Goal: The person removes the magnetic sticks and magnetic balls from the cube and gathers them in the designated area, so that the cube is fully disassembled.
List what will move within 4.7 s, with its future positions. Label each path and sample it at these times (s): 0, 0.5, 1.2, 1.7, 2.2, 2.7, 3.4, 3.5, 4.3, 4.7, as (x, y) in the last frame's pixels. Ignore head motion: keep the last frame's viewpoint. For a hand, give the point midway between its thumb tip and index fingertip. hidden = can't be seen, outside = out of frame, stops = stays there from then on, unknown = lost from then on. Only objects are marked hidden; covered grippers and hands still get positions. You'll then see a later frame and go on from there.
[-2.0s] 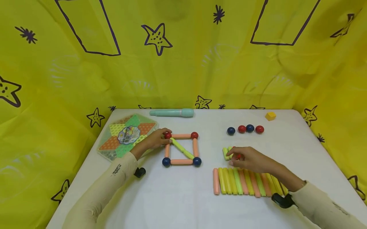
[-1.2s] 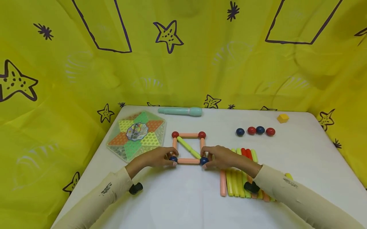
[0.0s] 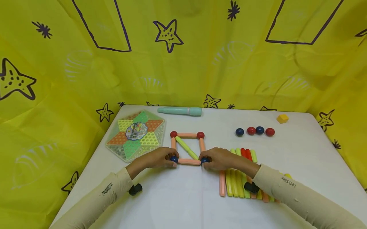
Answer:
dark blue magnetic ball: (204, 161) (205, 161) (215, 158) (271, 132) (284, 132) (281, 133) stops
right hand: (204, 165) (204, 166) (215, 160) (271, 134) (284, 133) (285, 133) (298, 134) (295, 133) (217, 135) (206, 144)

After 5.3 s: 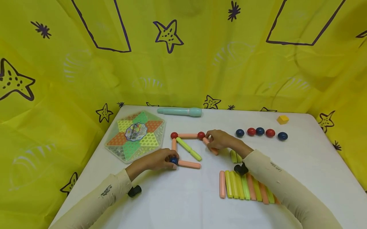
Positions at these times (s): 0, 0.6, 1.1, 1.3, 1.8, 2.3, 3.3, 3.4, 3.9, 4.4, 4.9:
long pink magnetic stick: (210, 146) (211, 137) (211, 136) (215, 135) (274, 158) (307, 191) (303, 189) stops
right hand: (210, 143) (208, 137) (208, 137) (212, 134) (262, 148) (297, 177) (267, 150) (250, 144) (201, 137) stops

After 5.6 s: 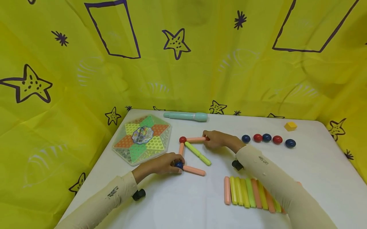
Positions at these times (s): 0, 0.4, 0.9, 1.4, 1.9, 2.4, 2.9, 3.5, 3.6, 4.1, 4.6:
red magnetic ball: (207, 137) (207, 139) (221, 135) (238, 132) (238, 136) stops
short light green magnetic stick: (206, 161) (206, 161) (206, 161) (206, 161) (206, 161) (206, 161) (201, 160) (204, 156) (205, 155) (230, 153) (268, 162)
right hand: (207, 142) (206, 145) (220, 135) (237, 134) (237, 137) (233, 133) (202, 163) (203, 159) (204, 158) (229, 155) (266, 163)

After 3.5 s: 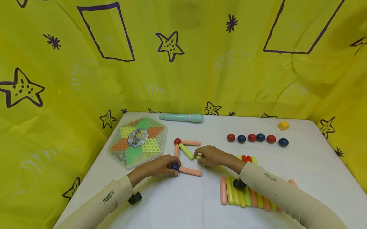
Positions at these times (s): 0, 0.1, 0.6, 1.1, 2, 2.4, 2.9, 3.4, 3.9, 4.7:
short light green magnetic stick: (200, 157) (200, 156) (224, 153) (261, 161) stops
right hand: (199, 160) (199, 159) (224, 155) (260, 162) (263, 166) (265, 159) (227, 136) (192, 142) (186, 143) (182, 143)

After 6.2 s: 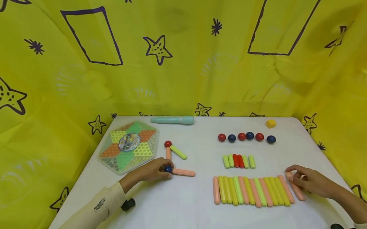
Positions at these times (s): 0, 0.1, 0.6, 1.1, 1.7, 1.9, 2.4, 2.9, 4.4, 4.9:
long pink magnetic stick: (295, 186) (291, 187) (289, 189) (286, 185) stops
long light green magnetic stick: (178, 152) (178, 152) (178, 152) (178, 152) (179, 152) (179, 152) (179, 147) (190, 145) (295, 185) (293, 186)
right hand: (291, 176) (290, 176) (287, 180) (239, 150) (177, 149) (176, 150) (178, 149) (186, 142) (293, 178) (269, 160)

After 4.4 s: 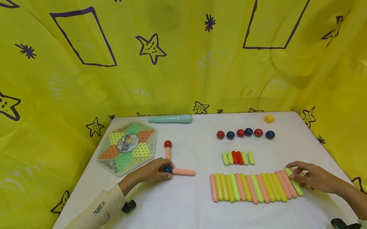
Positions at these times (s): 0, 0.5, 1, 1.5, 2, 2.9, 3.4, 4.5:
long pink magnetic stick: (183, 172) (183, 172) (183, 172) (183, 172) (186, 167) (267, 158) (304, 179) (298, 186)
right hand: (293, 174) (268, 157) (188, 169) (184, 174) (187, 167) (265, 152) (301, 172) (289, 163)

